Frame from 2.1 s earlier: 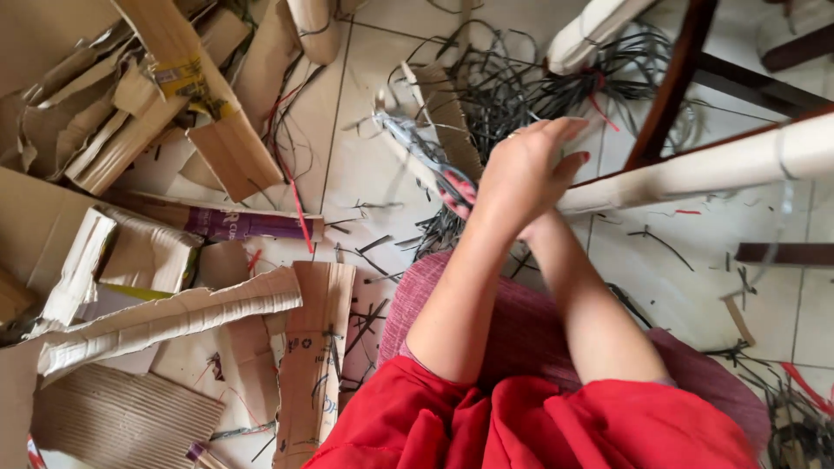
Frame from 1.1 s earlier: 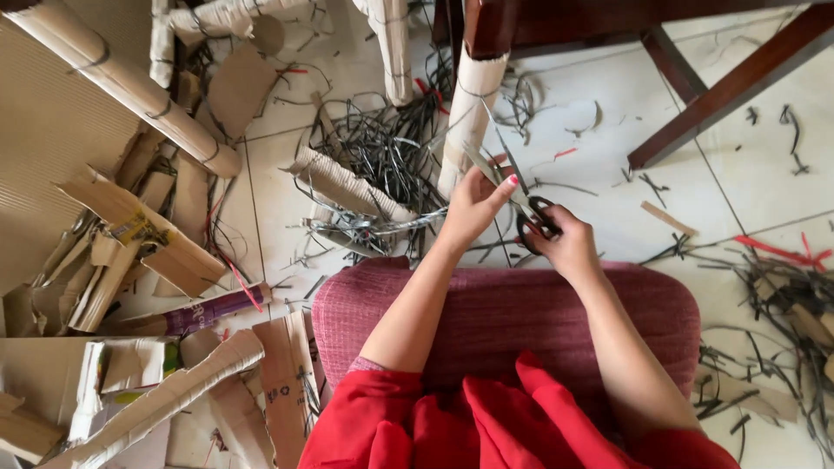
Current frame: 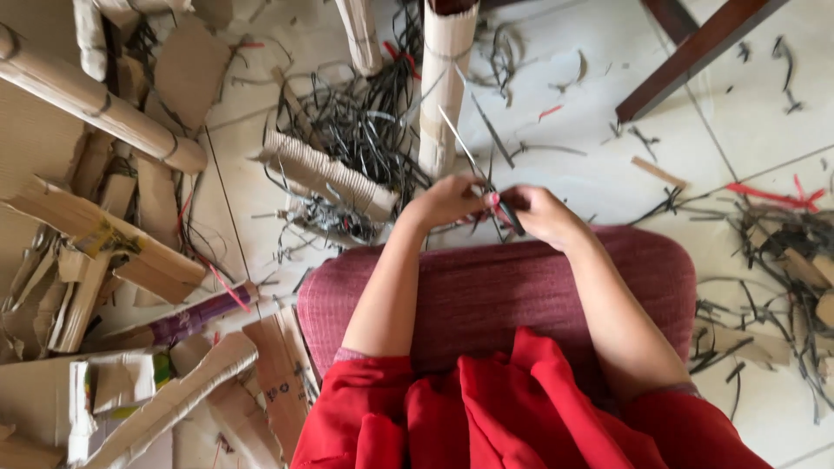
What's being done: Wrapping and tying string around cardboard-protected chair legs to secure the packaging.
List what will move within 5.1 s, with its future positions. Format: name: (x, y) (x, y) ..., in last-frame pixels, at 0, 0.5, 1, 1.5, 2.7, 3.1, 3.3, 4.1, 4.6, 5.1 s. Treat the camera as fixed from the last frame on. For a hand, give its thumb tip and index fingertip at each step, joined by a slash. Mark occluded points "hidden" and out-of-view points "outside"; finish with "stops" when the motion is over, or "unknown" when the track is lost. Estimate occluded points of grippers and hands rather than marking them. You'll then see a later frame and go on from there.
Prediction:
black-handled scissors: (487, 190) (569, 166) (533, 163) (492, 130) (482, 210) (489, 221) stops
long black plastic string: hidden hidden hidden hidden (399, 170) (396, 158) (383, 131) (482, 158) (514, 143) (531, 148)
left hand: (490, 199)/(485, 188) (415, 91)/(386, 71) (434, 87)/(433, 82) (432, 89)/(437, 90) (392, 172)/(402, 165) (388, 159)/(397, 152) (383, 139)/(385, 130) (471, 176)/(457, 168) (437, 176)/(452, 161) (442, 186)/(447, 162)
right hand: (490, 212)/(496, 208) (583, 194)/(571, 203) (561, 195)/(542, 202) (519, 142)/(522, 165) (497, 225)/(515, 232) (502, 233)/(505, 230) (500, 232)/(506, 231) (497, 193)/(495, 182) (581, 115)/(570, 104) (617, 107)/(602, 87)

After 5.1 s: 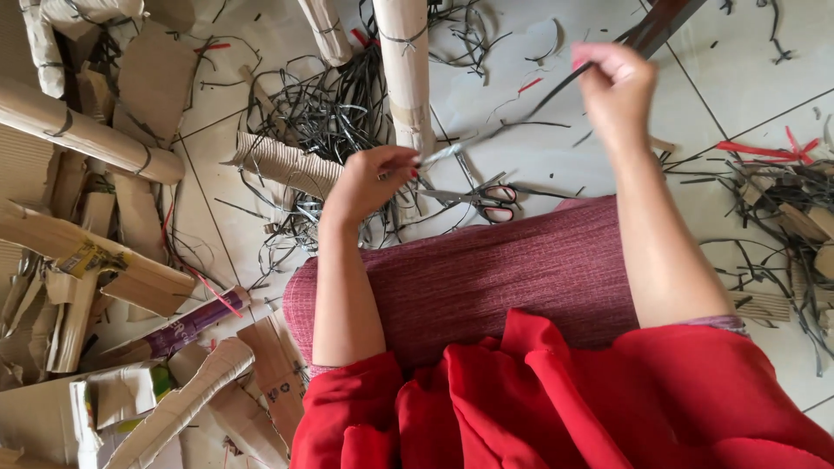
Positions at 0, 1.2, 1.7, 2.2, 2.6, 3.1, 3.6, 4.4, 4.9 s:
long black plastic string: (502, 126) (473, 147) (464, 170) (477, 169) (532, 158) (533, 153) (662, 107) (670, 128) (670, 128)
left hand: (414, 175)/(417, 149) (450, 157)/(455, 167) (454, 161)/(456, 171) (458, 161)/(464, 167) (452, 159)/(458, 153) (498, 166)/(504, 161) (517, 210)/(531, 184) (549, 271)/(573, 247) (542, 280)/(554, 254)
right hand: (589, 74)/(570, 54) (501, 131)/(495, 148) (459, 173)/(464, 177) (469, 168)/(484, 172) (548, 105)/(562, 144) (500, 186)/(509, 147) (649, 109)/(670, 113) (712, 125)/(762, 89) (497, 211)/(498, 204)

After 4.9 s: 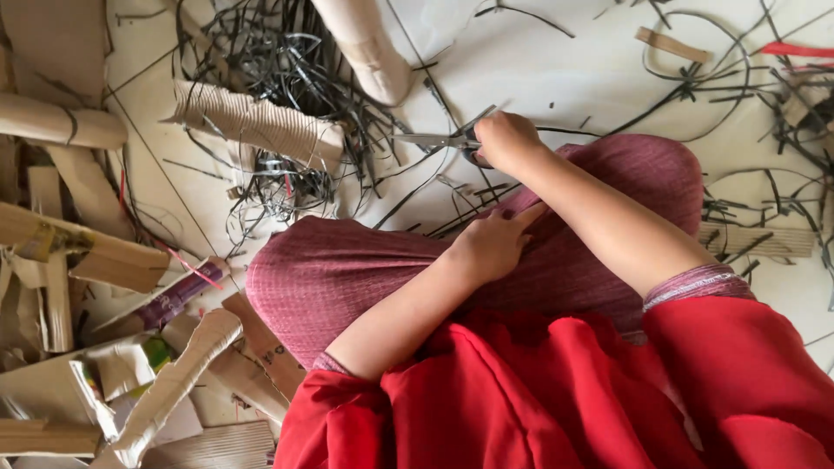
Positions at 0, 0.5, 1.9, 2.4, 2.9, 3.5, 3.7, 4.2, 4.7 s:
short black plastic string: (482, 117) (483, 88) outside outside outside (383, 50) (365, 40) stops
left hand: (532, 236)/(547, 205) (531, 231)/(539, 203) (294, 55)/(289, 39) outside (273, 17)/(277, 3) (374, 56)/(370, 46) (375, 50)/(376, 42) (358, 59)/(326, 30) (363, 65)/(377, 68)
right hand: (484, 153)/(485, 143) (452, 131)/(453, 131) (557, 20)/(553, 14) outside outside (400, 60)/(395, 67) (373, 47)/(375, 47) (370, 41)/(378, 45) (379, 42)/(376, 38)

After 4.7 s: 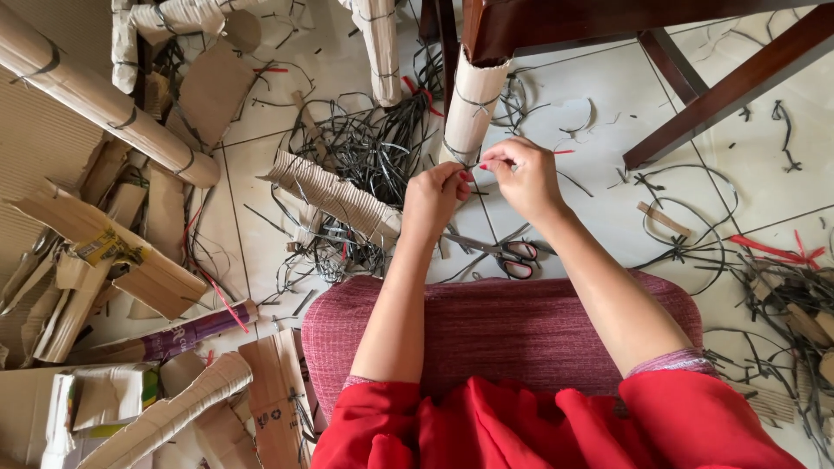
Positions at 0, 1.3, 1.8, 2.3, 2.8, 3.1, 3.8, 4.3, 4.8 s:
black-handled scissors: (495, 250) (495, 250) (495, 250) (495, 250) (495, 250) (495, 250) (495, 250) (502, 245) (534, 224)
short black plastic string: (467, 159) (485, 147) (473, 152) (467, 153) (469, 154) (470, 152) (470, 159) (468, 157) (459, 160)
left hand: (462, 173)/(472, 177) (478, 155)/(478, 146) (470, 163)/(452, 121) (476, 166)/(467, 156) (455, 161)/(459, 160) (450, 167)/(455, 165) (487, 181)/(485, 175) (479, 177)/(480, 172) (460, 181)/(463, 177)
right hand: (481, 161)/(481, 158) (485, 167)/(489, 168) (483, 147)/(485, 150) (484, 158)/(479, 158) (495, 150)/(502, 144) (491, 144)/(499, 138) (514, 232)/(512, 228) (517, 257)/(524, 247) (546, 240)/(547, 246)

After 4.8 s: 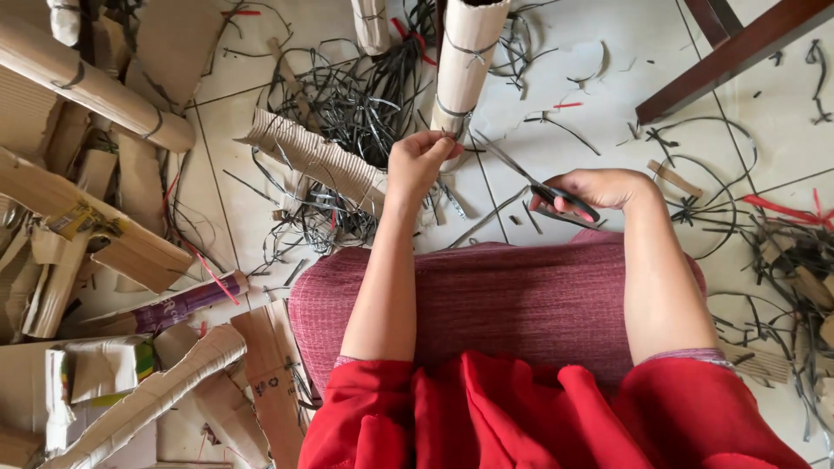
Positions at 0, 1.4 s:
left hand: (454, 140)/(456, 135) (424, 212)/(428, 188)
right hand: (547, 204)/(548, 209) (531, 212)/(537, 220)

